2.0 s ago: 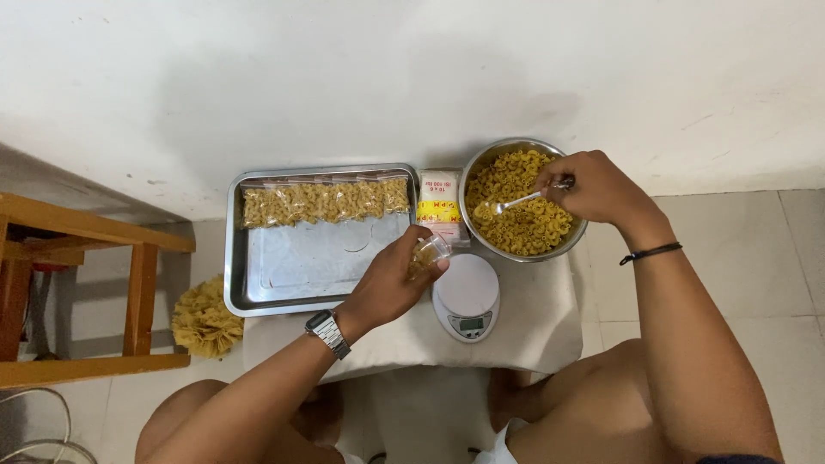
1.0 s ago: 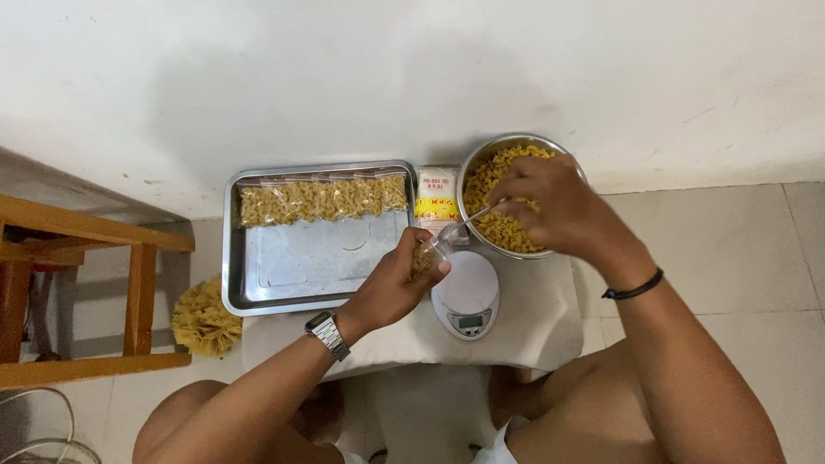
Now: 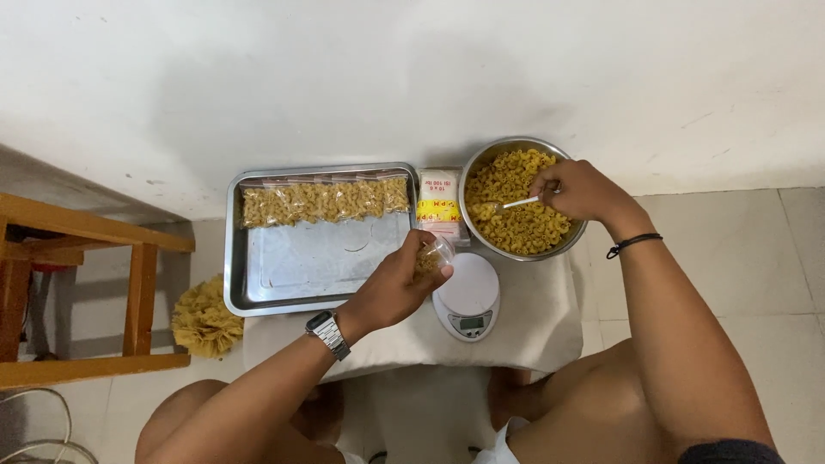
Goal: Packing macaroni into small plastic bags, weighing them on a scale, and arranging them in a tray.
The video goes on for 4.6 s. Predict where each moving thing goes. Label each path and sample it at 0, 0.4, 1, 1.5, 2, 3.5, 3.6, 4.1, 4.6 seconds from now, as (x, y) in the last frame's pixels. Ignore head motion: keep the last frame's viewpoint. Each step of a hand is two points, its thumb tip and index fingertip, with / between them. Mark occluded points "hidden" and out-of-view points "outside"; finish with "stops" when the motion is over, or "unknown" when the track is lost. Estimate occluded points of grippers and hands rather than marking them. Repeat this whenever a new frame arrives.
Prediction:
metal spoon: (518, 202) (526, 197) (475, 241) (483, 215) (484, 222) (516, 219) stops
left hand: (453, 273)/(436, 251) (451, 270)/(436, 248) (455, 268)/(442, 253) (452, 270)/(436, 250) (459, 271)/(439, 250) (445, 247)/(448, 235) (433, 244)/(433, 236) (426, 243)/(423, 246) (435, 246)/(434, 250)
right hand: (539, 199)/(532, 197) (551, 189)/(545, 190) (495, 233)/(490, 233) (512, 206)/(502, 213) (504, 216)/(492, 223) (456, 239)/(444, 249) (454, 240)/(440, 248) (442, 250)/(439, 250) (447, 245)/(447, 251)

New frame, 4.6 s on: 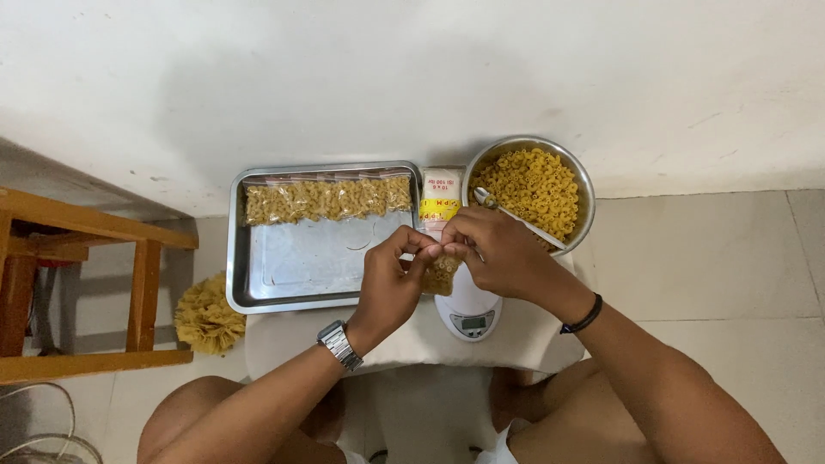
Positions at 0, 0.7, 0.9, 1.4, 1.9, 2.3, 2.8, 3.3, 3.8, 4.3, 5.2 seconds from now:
metal spoon: (518, 218) (518, 218) (518, 218) (518, 218) (518, 218) (518, 218) (518, 218) (518, 218) (518, 218) (497, 205) (527, 178)
small clear plastic bag of macaroni: (441, 271) (448, 264) (444, 261) (467, 282) (468, 287) (469, 286) (472, 291) (436, 269) (433, 252) stops
left hand: (436, 246)/(435, 250) (440, 245)/(438, 242) (451, 274)/(435, 233) (437, 292)/(439, 231) (426, 290)/(442, 241) (427, 291)/(445, 242) (426, 291)/(444, 242) (457, 285)/(439, 232) (443, 260)/(449, 244) (457, 270)/(442, 251) (455, 267)/(440, 239)
right hand: (449, 244)/(449, 251) (453, 237)/(449, 244) (452, 241)/(448, 245) (465, 268)/(463, 274) (468, 264)/(470, 267) (470, 259)/(473, 269) (456, 257)/(452, 260) (446, 251)/(447, 258) (432, 228)/(462, 236) (473, 195)/(492, 221) (537, 169)/(539, 170)

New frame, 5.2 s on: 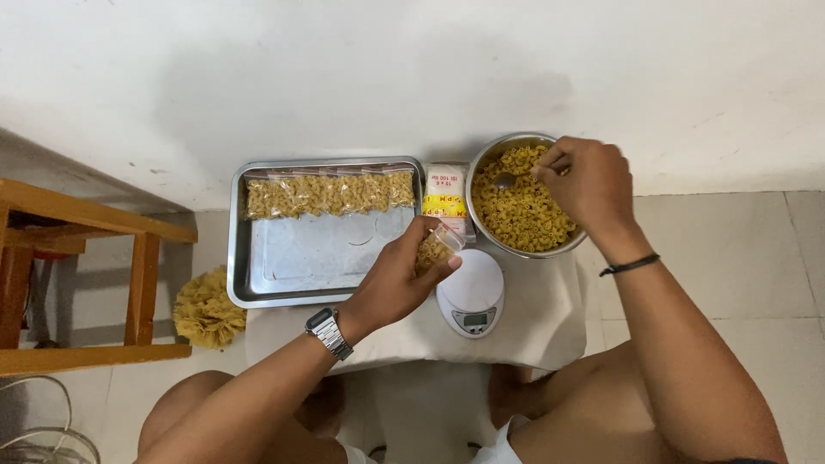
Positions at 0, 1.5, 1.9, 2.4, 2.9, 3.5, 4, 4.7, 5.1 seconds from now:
metal spoon: (532, 174) (497, 198) (500, 195) (509, 190) (527, 175) (563, 150) (499, 199) (500, 196) (510, 191)
right hand: (542, 165)/(544, 166) (512, 167)/(504, 189) (518, 162)/(509, 185) (528, 153)/(519, 176) (556, 141)/(546, 159) (596, 119)/(580, 143) (514, 174)/(505, 196) (519, 163)/(510, 185) (533, 152)/(524, 176)

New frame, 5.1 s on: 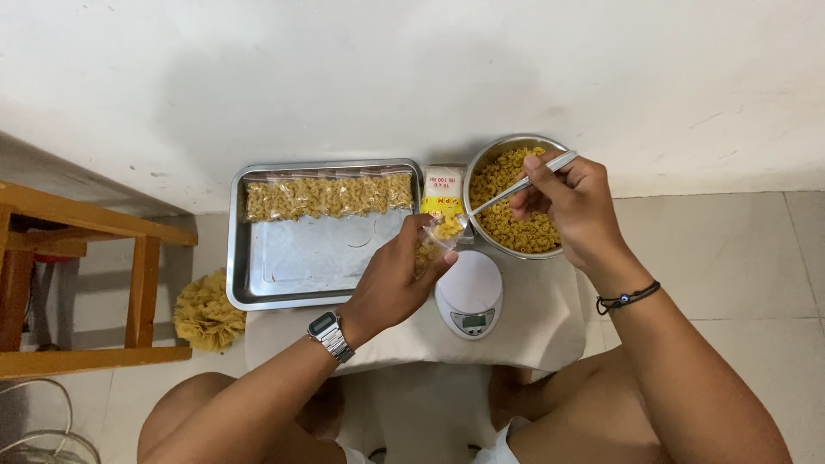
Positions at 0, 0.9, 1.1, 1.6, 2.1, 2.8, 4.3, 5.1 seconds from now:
metal spoon: (507, 193) (527, 194) (520, 205) stops
small clear plastic bag of macaroni: (433, 245) (423, 251) (427, 254) (442, 273) (444, 283) (433, 269) (447, 256) (463, 271)
left hand: (456, 255)/(434, 227) (400, 215)/(422, 220) (407, 222)/(418, 228) (435, 243)/(433, 253) (438, 257)/(436, 262) (428, 241)/(427, 248) (446, 254)/(431, 244) (426, 265)/(423, 232)
right hand: (529, 154)/(520, 178) (529, 216)/(524, 193) (528, 232)/(527, 226) (472, 227)/(466, 228) (452, 256)/(452, 261) (439, 241)/(436, 243) (445, 261)/(441, 245) (472, 277)/(470, 266)

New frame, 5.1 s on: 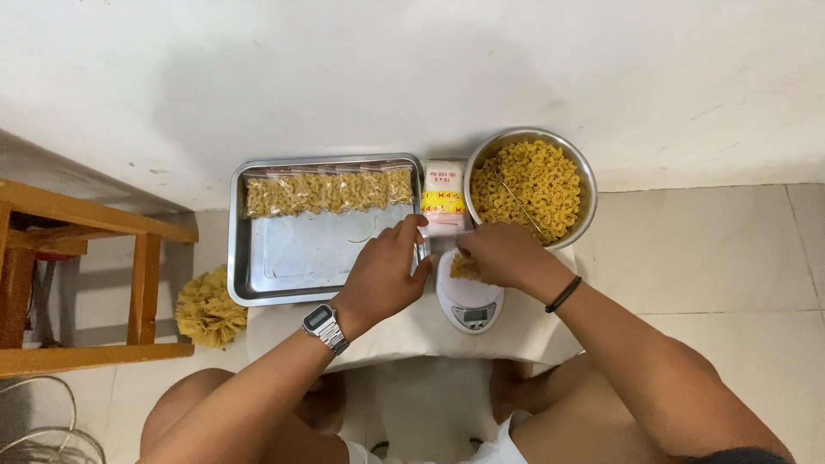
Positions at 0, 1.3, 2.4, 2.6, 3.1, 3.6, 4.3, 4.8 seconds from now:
small clear plastic bag of macaroni: (464, 266) (454, 272) (458, 269) (458, 268) (456, 268) (436, 280) (433, 242) (432, 246)
left hand: (427, 259)/(424, 227) (427, 275)/(430, 243) (426, 281)/(428, 253) (427, 281)/(429, 253) (427, 282)/(429, 254) (442, 303)/(443, 237) (438, 262)/(436, 239) (456, 258)/(441, 246)
right hand: (473, 272)/(470, 261) (475, 270)/(469, 264) (478, 264)/(477, 266) (473, 267)/(476, 264) (472, 261)/(475, 268) (445, 288)/(439, 272) (443, 231)/(448, 242) (431, 218)/(476, 241)

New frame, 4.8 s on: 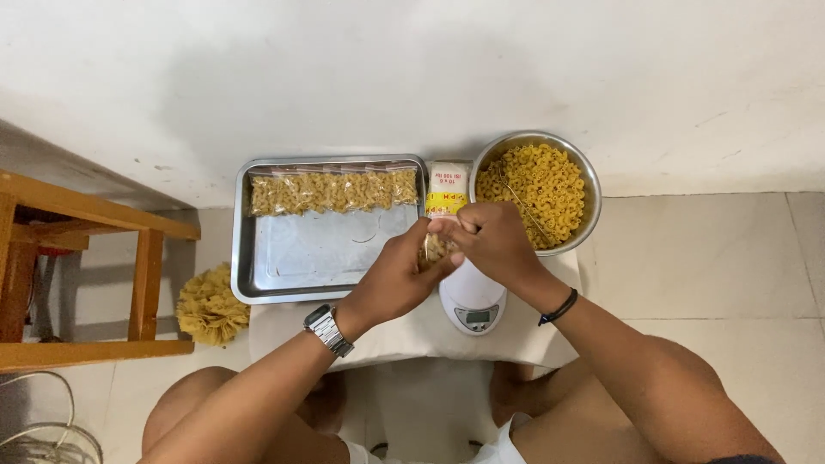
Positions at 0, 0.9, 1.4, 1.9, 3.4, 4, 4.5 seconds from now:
metal spoon: (522, 206) (522, 206) (522, 206) hidden (526, 188) (499, 196) (493, 201)
left hand: (461, 260)/(445, 248) (449, 261)/(433, 249) (451, 263)/(434, 248) (458, 259)/(437, 242) (453, 260)/(436, 235) stops
right hand: (436, 220)/(480, 243) (440, 234)/(442, 235) (445, 229)/(443, 228) (486, 195)/(483, 192) (559, 141)/(539, 176) (523, 163)/(512, 193) (517, 161)/(508, 193)

